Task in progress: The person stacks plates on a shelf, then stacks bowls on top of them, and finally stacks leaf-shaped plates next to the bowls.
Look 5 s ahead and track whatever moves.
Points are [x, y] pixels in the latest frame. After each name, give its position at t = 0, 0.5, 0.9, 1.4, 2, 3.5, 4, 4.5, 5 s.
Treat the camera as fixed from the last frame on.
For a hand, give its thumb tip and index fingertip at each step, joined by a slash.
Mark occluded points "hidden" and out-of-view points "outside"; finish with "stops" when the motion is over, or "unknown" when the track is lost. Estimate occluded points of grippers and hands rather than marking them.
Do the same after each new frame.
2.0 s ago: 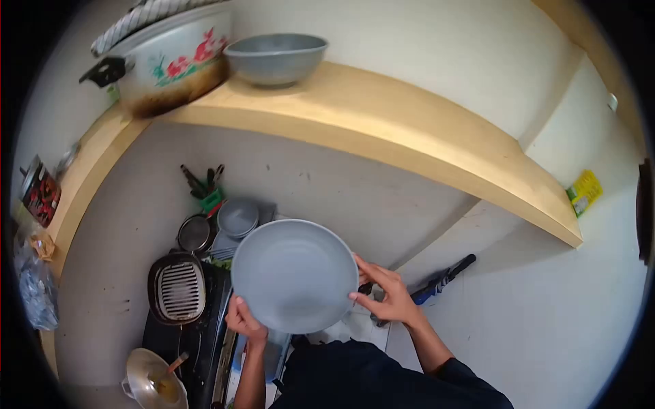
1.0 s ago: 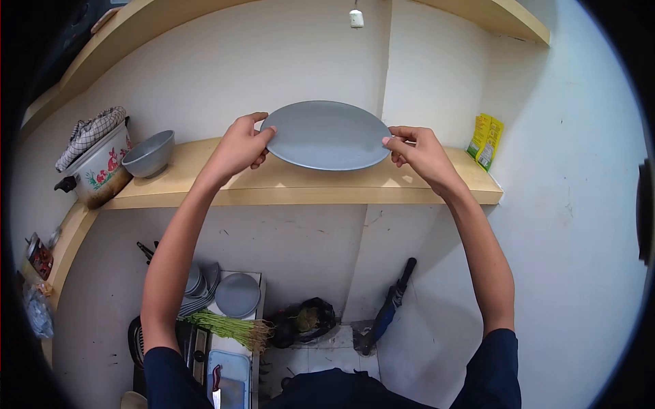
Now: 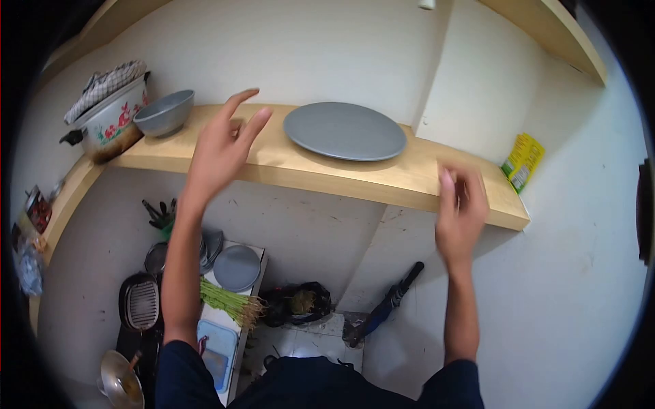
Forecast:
round gray plate: [236, 268] [236, 268] [236, 268] [236, 268] [236, 267] [250, 277] [302, 277] [358, 178] [359, 106]
left hand: [266, 113]/[256, 104] [268, 303]/[266, 302] [231, 310]/[230, 313] [218, 283]/[215, 281] [222, 275]/[213, 273] [209, 277]/[215, 289] [239, 285]/[240, 275] [256, 173]/[261, 146] [299, 80]/[297, 68]
right hand: [440, 179]/[444, 172] [328, 330]/[325, 328] [307, 330]/[306, 331] [259, 278]/[264, 275] [259, 275]/[262, 264] [284, 286]/[287, 272] [355, 294]/[360, 275] [441, 222]/[452, 188] [422, 115]/[423, 109]

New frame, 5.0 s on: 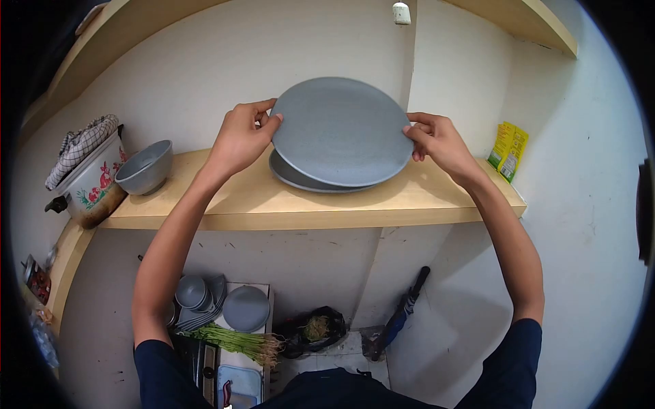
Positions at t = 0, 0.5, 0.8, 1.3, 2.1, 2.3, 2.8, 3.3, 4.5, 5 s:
round gray plate: [342, 132] [335, 152] [334, 157] stops
round gray plate: [247, 308] [247, 308] [247, 308] [247, 308] [247, 308] [247, 308] [247, 308] [247, 308] [250, 313] [246, 323]
left hand: [278, 117]/[273, 104] [275, 147]/[271, 143] [273, 150]/[271, 145] [295, 185]/[266, 141] [288, 186]/[263, 144] [227, 190]/[209, 160] [219, 333]/[216, 330] [219, 340]/[218, 337] [233, 319]/[226, 319] [217, 320]/[221, 321]
right hand: [407, 131]/[406, 122] [393, 145]/[392, 143] [393, 154]/[393, 150] [386, 183]/[401, 141] [390, 182]/[400, 138] [380, 215]/[385, 175] [275, 338]/[270, 334] [248, 332]/[246, 334] [270, 321]/[274, 309] [267, 327]/[268, 319]

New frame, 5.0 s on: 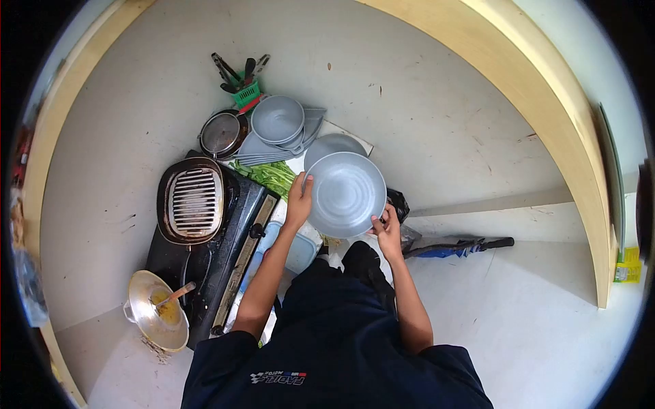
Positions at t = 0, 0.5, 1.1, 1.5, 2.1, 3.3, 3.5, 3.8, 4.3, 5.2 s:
round gray plate: [345, 194] [374, 211] [495, 285] [575, 303] [631, 196] [610, 168] [618, 181] stops
left hand: [311, 178]/[312, 178] [324, 201]/[331, 202] [456, 280]/[462, 262] [575, 326]/[590, 278] unknown
right hand: [374, 216]/[378, 204] [424, 218]/[414, 213] [527, 309]/[520, 295] [585, 333]/[586, 317] unknown

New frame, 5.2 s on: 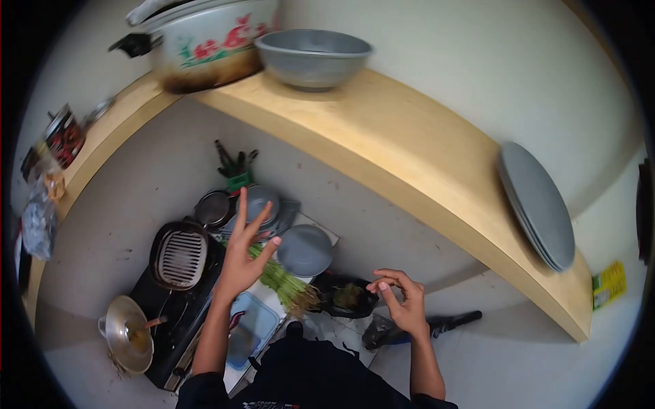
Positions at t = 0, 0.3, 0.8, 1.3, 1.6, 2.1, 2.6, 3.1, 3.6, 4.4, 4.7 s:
round gray plate: [305, 249] [305, 249] [305, 249] [304, 249] [306, 252] [305, 268] [302, 270] [384, 324] [499, 360] [541, 180] [534, 186]
left hand: [279, 240]/[270, 204] [281, 269]/[278, 248] [284, 269]/[280, 261] [294, 255]/[281, 252] [295, 250]/[275, 254] [271, 248]/[282, 255] [253, 253]/[270, 258] [330, 310]/[343, 300] [459, 381]/[467, 334] [529, 150]/[511, 132] [517, 157]/[500, 144]
right hand: [381, 284]/[377, 272] [315, 262]/[309, 261] [328, 276]/[328, 275] [316, 272]/[328, 268] [319, 275]/[330, 270] [319, 298]/[329, 278] [333, 283]/[330, 282] [435, 342]/[419, 353] [535, 388]/[527, 370] [583, 219]/[583, 211] [577, 224]/[574, 215]

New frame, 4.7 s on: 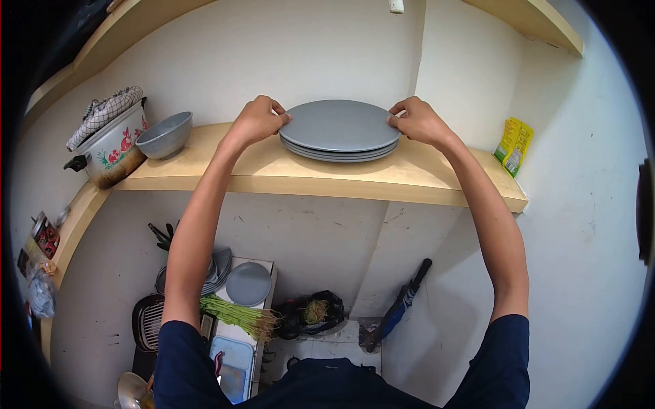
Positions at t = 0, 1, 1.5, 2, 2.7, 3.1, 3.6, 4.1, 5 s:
left hand: [288, 118]/[280, 118] [305, 158]/[283, 113] [237, 183]/[224, 131] [187, 247]/[188, 241] [227, 287]/[224, 284] [241, 294]/[231, 291] [239, 291]/[230, 288] [241, 289]/[232, 287] [215, 290]/[222, 289]
right hand: [391, 120]/[396, 117] [379, 150]/[395, 119] [351, 234]/[348, 200] [273, 268]/[270, 262] [266, 290]/[270, 288] [264, 292]/[272, 289] [270, 295]/[276, 288] [274, 296]/[281, 290] [268, 279]/[269, 281]

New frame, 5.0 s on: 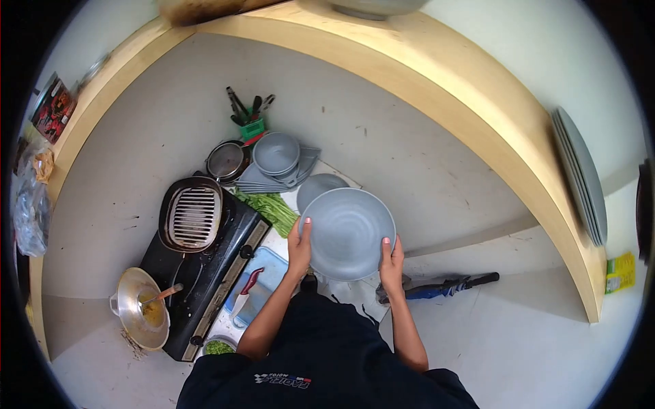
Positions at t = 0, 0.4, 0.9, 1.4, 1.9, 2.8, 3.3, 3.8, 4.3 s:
round gray plate: [347, 233] [416, 276] [514, 322] [603, 269] [602, 175] [582, 164] [588, 170] stops
left hand: [307, 219]/[312, 216] [370, 255]/[376, 254] [489, 315]/[487, 289] [628, 258]/[620, 225] [618, 154]/[602, 121] [606, 147]/[568, 101] [586, 210]/[578, 118] [589, 217]/[574, 120] [529, 267]/[555, 217]
right hand: [388, 238]/[382, 235] [464, 299]/[453, 286] [545, 356]/[535, 338] [623, 314]/[616, 297] [634, 217]/[628, 206] [619, 211]/[611, 199] [602, 243]/[612, 199] [606, 248]/[612, 204] [589, 314]/[606, 304]

